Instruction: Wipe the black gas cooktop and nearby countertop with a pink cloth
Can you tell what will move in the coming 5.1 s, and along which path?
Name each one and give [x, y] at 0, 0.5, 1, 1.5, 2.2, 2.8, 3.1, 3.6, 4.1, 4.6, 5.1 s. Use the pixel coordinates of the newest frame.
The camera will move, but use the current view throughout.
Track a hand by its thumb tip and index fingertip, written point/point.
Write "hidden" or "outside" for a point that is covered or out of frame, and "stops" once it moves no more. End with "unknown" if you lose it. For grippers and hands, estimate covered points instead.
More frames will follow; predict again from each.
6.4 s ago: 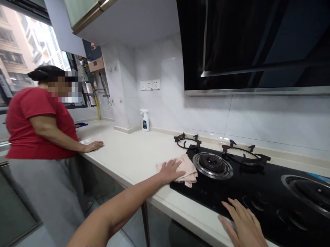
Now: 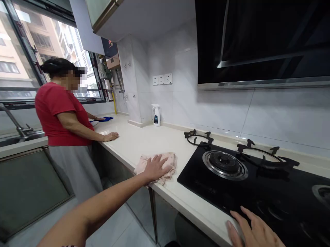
pink cloth: [157, 167] [166, 180] [200, 207] [216, 210] [167, 185] [174, 190] [209, 213] outside outside [183, 199] [188, 209]
left hand: [170, 168]/[167, 159] [180, 183]/[179, 170] [225, 233]/[222, 201] outside/[245, 217] [166, 201]/[168, 181] [175, 202]/[175, 186] [220, 239]/[213, 213] outside outside [175, 173]/[177, 168] [175, 172]/[174, 166]

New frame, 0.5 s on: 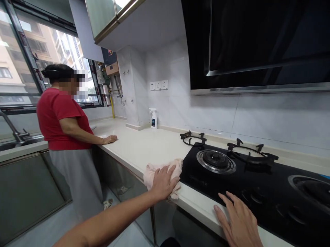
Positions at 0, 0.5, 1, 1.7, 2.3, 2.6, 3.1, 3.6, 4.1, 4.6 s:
pink cloth: [163, 176] [194, 197] [208, 200] [165, 181] [171, 185] [201, 203] outside outside [179, 192] [184, 199]
left hand: [177, 179]/[175, 167] [214, 216]/[212, 191] [234, 234]/[231, 202] [164, 196]/[166, 178] [172, 196]/[172, 182] [211, 224]/[205, 201] outside outside [172, 170]/[173, 165] [172, 168]/[171, 164]
right hand: [217, 210]/[219, 196] [221, 208]/[222, 194] [228, 210]/[228, 198] [164, 194]/[165, 176] [173, 200]/[172, 186] [210, 225]/[208, 207] unknown

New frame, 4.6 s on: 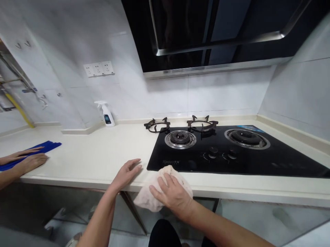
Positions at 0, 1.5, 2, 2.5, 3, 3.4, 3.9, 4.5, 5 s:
pink cloth: [162, 189] [254, 189] [224, 185] [194, 177] [171, 172] [162, 163] [158, 164] [181, 174] [175, 163]
right hand: [159, 192]/[151, 187] [256, 182]/[239, 168] [224, 176]/[218, 165] [191, 169]/[188, 164] [167, 165]/[168, 162] [159, 156]/[160, 154] [151, 160]/[155, 154] [182, 171]/[178, 160] [171, 158]/[171, 152]

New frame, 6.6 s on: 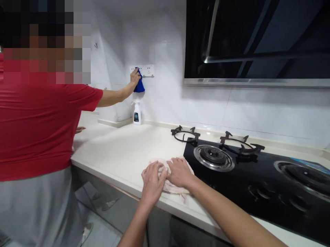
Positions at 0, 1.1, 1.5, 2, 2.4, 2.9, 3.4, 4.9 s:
pink cloth: [169, 176] [164, 186] [159, 198] [231, 234] outside [255, 237] [188, 190] [230, 193]
left hand: [164, 170]/[164, 167] [151, 173]/[154, 171] [143, 162]/[144, 162] [149, 167]/[148, 165] stops
right hand: [164, 173]/[167, 166] [149, 184]/[151, 171] [158, 213]/[152, 189] [238, 245]/[227, 221] outside [262, 235]/[242, 211] [185, 179]/[186, 181] [228, 189]/[224, 175]

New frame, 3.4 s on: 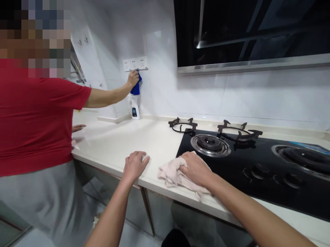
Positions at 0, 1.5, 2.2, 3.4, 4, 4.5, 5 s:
pink cloth: [183, 175] [224, 176] [208, 186] outside [205, 193] [163, 182] [177, 196]
right hand: [180, 165]/[181, 167] [221, 172]/[218, 160] [210, 184]/[204, 172] outside [203, 203]/[202, 182] [158, 187]/[158, 171] [170, 199]/[165, 191]

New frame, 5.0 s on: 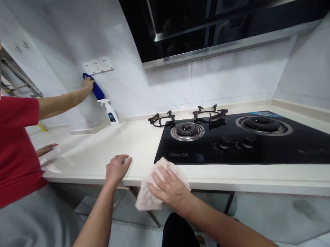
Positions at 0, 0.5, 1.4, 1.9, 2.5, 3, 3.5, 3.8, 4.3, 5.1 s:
pink cloth: [161, 185] [207, 185] [312, 189] [289, 185] [186, 188] [169, 184] [159, 171] [155, 158] [151, 150] [148, 159]
right hand: [155, 190]/[149, 185] [213, 186]/[200, 186] [324, 193]/[306, 178] [299, 193]/[278, 174] [186, 197]/[176, 176] [167, 176]/[160, 170] [157, 163]/[155, 160] [153, 151]/[155, 150] [147, 146]/[153, 142] [146, 155]/[147, 150]

